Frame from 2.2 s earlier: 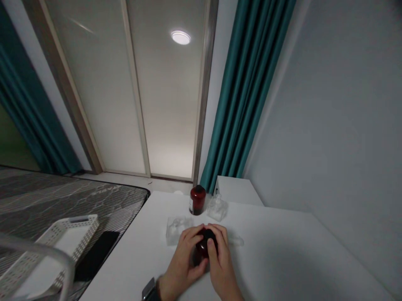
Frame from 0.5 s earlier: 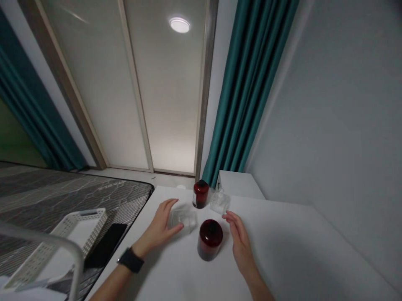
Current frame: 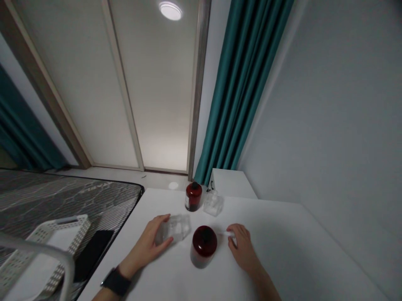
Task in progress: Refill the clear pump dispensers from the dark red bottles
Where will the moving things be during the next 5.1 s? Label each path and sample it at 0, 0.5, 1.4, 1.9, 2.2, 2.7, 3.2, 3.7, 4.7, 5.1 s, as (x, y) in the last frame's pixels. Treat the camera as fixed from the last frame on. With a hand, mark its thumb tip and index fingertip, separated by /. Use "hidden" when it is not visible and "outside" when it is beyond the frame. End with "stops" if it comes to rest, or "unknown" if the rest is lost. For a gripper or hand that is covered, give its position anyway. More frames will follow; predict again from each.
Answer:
clear pump head with tube: (229, 234) (219, 215) (170, 218) (167, 219) (168, 221) (169, 225) (173, 217) (174, 222) (173, 220) (170, 223)
right hand: (231, 238)/(226, 232) (212, 214)/(207, 209) (172, 225)/(168, 222) (161, 225)/(172, 218) (174, 220)/(168, 221) (173, 227)/(166, 229) (175, 230)/(168, 212) (170, 236)/(179, 218) (169, 226)/(179, 219) (172, 228)/(165, 225)

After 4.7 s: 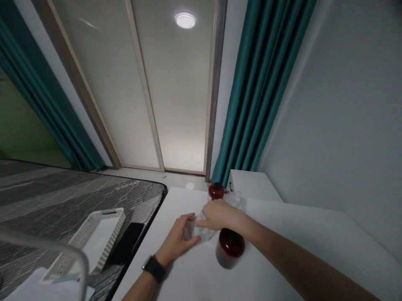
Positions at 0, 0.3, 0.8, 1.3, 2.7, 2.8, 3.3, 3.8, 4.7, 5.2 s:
dark red bottle: (229, 248) (229, 248) (229, 248) (229, 248) (231, 244) (230, 244) (194, 209) (185, 196) (175, 189) (174, 188)
dark red bottle: (215, 192) (215, 192) (215, 192) (215, 192) (215, 192) (215, 192) (215, 192) (215, 196) (189, 192) (188, 191)
clear square dispenser bottle: (199, 230) (199, 229) (199, 228) (200, 229) (261, 228) (260, 228) (264, 233) stops
clear pump head with tube: (200, 217) (198, 220) (201, 220) (198, 220) (275, 231) (276, 232) (275, 235) (268, 228) stops
black bottle cap: (217, 186) (217, 186) (217, 186) (217, 186) (217, 186) (217, 186) (217, 186) (216, 186) (190, 181) (188, 180)
left hand: (196, 238)/(195, 216) (197, 237)/(195, 219) (197, 237)/(195, 216) (197, 237)/(195, 216) (229, 262)/(225, 223) (228, 258)/(225, 225) (196, 214)/(190, 196) (190, 201)/(178, 184) (180, 185)/(175, 177) unknown
right hand: (196, 223)/(204, 217) (199, 225)/(192, 222) (208, 229)/(201, 213) (199, 227)/(194, 217) (275, 230)/(273, 226) (273, 229)/(271, 223) (270, 230)/(273, 219) (214, 195)/(217, 183) (189, 186)/(190, 178) (191, 205)/(199, 182)

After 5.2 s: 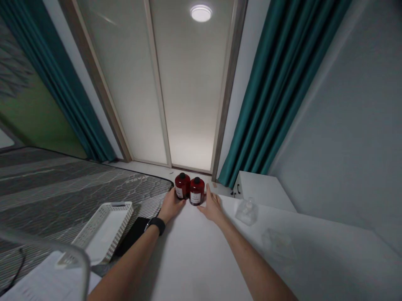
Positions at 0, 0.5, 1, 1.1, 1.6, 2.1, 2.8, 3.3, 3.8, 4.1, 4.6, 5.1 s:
clear square dispenser bottle: (278, 245) (278, 245) (278, 245) (278, 245) (278, 245) (278, 245) (280, 244) (242, 226) (195, 209) (190, 204) (190, 204) (191, 207)
clear square dispenser bottle: (247, 212) (247, 212) (247, 212) (247, 212) (247, 212) (247, 212) (251, 209) (224, 218) (180, 205) (175, 200) stops
clear pump head with tube: (282, 240) (282, 240) (282, 240) (282, 240) (282, 240) (282, 240) (282, 239) (243, 220) (196, 202) (190, 197) stops
right hand: (199, 206)/(208, 183) (198, 203)/(201, 185) (197, 200)/(201, 186) (197, 201)/(201, 186) (206, 209)/(207, 193) (246, 253)/(240, 232) (278, 250)/(287, 228) (239, 234)/(244, 214) (194, 215)/(203, 196) (188, 212)/(196, 192) (188, 212)/(195, 194) (193, 215)/(202, 195)

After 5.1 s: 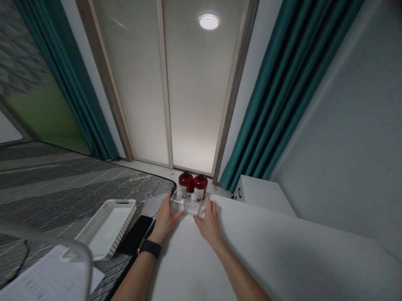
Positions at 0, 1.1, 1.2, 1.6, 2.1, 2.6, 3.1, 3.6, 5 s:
clear square dispenser bottle: (195, 207) (193, 213) (193, 213) (193, 213) (193, 213) (193, 213) (193, 213) (193, 213) (198, 222)
clear pump head with tube: (195, 198) (195, 203) (195, 203) (195, 203) (195, 203) (195, 203) (195, 203) (195, 203) (199, 212)
left hand: (183, 210)/(171, 191) (229, 270)/(233, 268) (227, 267)/(232, 266) (225, 258)/(227, 258) (227, 259)/(228, 260) (227, 261)/(228, 260) (226, 262)/(229, 263) (209, 239)/(213, 241) (198, 226)/(196, 208)
right hand: (197, 215)/(205, 195) (251, 278)/(244, 261) (251, 277)/(243, 263) (251, 278)/(243, 267) (253, 276)/(244, 266) (253, 276)/(244, 266) (252, 277)/(242, 269) (230, 258)/(222, 250) (204, 228)/(203, 206)

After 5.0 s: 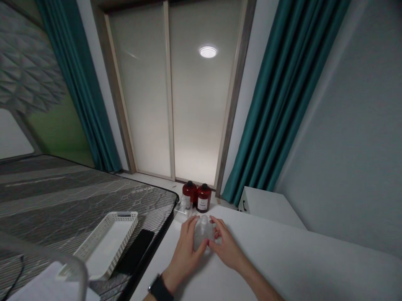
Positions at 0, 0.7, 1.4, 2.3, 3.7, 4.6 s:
dark red bottle: (203, 198) (204, 198) (213, 210) (272, 282) (277, 293) (280, 293)
clear square dispenser bottle: (203, 233) (192, 226) (195, 229) (225, 247) (231, 256) (231, 256)
clear pump head with tube: (204, 222) (191, 216) (194, 217) (224, 238) (230, 246) (230, 246)
black bottle cap: (205, 186) (205, 185) (215, 196) (276, 262) (279, 267) (280, 267)
left hand: (203, 238)/(201, 218) (193, 227)/(187, 216) (195, 227)/(190, 216) (220, 252)/(215, 223) (271, 272)/(271, 268) (265, 272)/(268, 265)
right hand: (210, 241)/(208, 217) (203, 198)/(214, 188) (211, 205)/(216, 194) (272, 278)/(272, 246) (270, 283)/(271, 258) (294, 292)/(281, 263)

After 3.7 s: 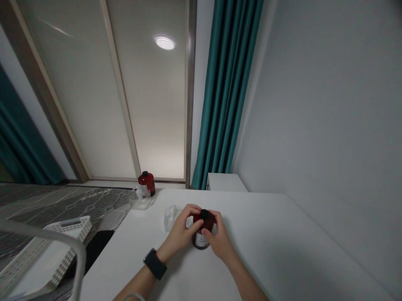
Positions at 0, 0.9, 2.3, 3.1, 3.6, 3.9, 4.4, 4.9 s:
dark red bottle: (202, 230) (203, 228) (203, 229) (202, 229) (202, 229) (202, 229) (201, 229) (200, 212)
black bottle cap: (205, 214) (204, 213) (204, 213) (206, 212) (221, 220) stops
left hand: (200, 219)/(201, 217) (198, 221)/(201, 216) (199, 222)/(201, 217) (199, 222)/(201, 217) (189, 217)/(195, 212) (186, 223)/(192, 220) (168, 219)/(161, 202) (173, 223)/(171, 209)
right hand: (202, 227)/(206, 213) (212, 225)/(208, 211) (208, 222)/(205, 208) (206, 215)/(208, 206) (219, 221)/(217, 216) (221, 222)/(219, 213) (204, 222)/(204, 209) (202, 206)/(205, 196)

